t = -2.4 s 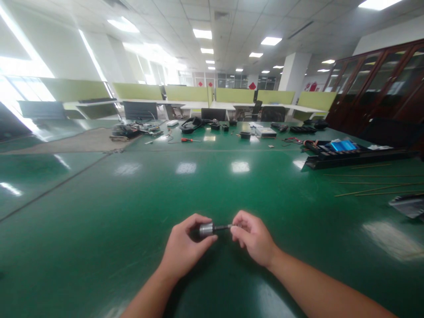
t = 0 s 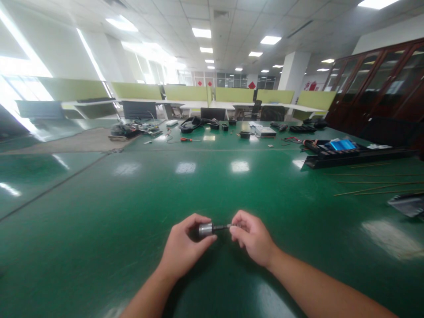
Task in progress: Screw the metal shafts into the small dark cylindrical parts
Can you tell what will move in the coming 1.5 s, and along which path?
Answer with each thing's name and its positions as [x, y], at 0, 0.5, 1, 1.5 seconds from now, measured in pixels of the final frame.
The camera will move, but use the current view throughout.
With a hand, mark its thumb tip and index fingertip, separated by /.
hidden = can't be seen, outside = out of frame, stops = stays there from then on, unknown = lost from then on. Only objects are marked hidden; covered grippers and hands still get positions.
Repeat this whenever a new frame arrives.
small black and silver cylindrical motor with shaft: [205, 230] [205, 230] [206, 229] [193, 217]
left hand: [214, 235]/[210, 226] [215, 235]/[211, 226] [215, 235]/[210, 226] [204, 216]/[196, 211]
right hand: [231, 229]/[233, 230] [231, 229]/[234, 230] [230, 229]/[234, 230] [237, 211]/[237, 229]

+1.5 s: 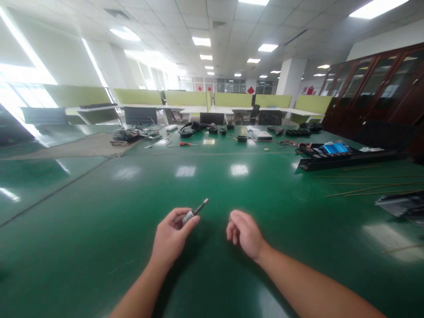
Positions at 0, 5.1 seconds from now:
left hand: [199, 217]/[193, 212] [144, 231]/[138, 226]
right hand: [230, 212]/[230, 229] [222, 275]/[206, 224]

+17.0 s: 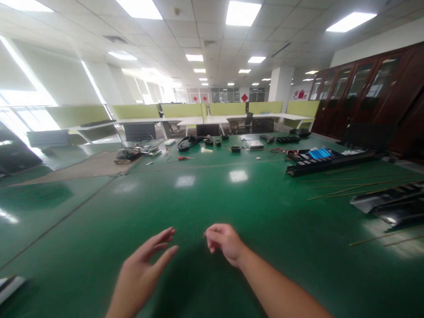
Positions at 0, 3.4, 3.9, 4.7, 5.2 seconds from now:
small black and silver cylindrical motor with shaft: hidden [142, 270] [205, 228] [211, 237] [211, 237]
left hand: [184, 245]/[181, 228] [153, 274]/[150, 261] [207, 236]/[210, 223] [213, 242]/[217, 234] [214, 242]/[217, 234]
right hand: [206, 232]/[207, 238] [219, 240]/[217, 229] [225, 239]/[225, 220] [223, 245]/[218, 233] [222, 245]/[217, 236]

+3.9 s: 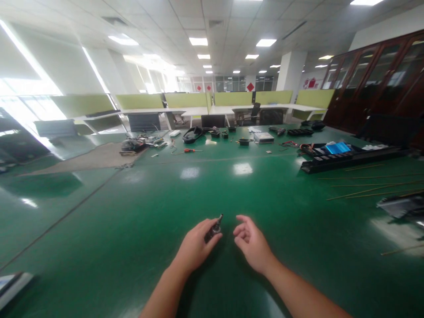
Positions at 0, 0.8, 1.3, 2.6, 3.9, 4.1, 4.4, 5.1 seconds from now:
small black and silver cylindrical motor with shaft: [215, 228] [222, 238] stops
left hand: [218, 237]/[221, 222] [225, 243]/[229, 235] [226, 244]/[229, 235] [227, 246]/[229, 238] [226, 245]/[228, 237] stops
right hand: [237, 239]/[236, 219] [235, 246]/[230, 233] [234, 246]/[229, 236] [233, 244]/[230, 243] stops

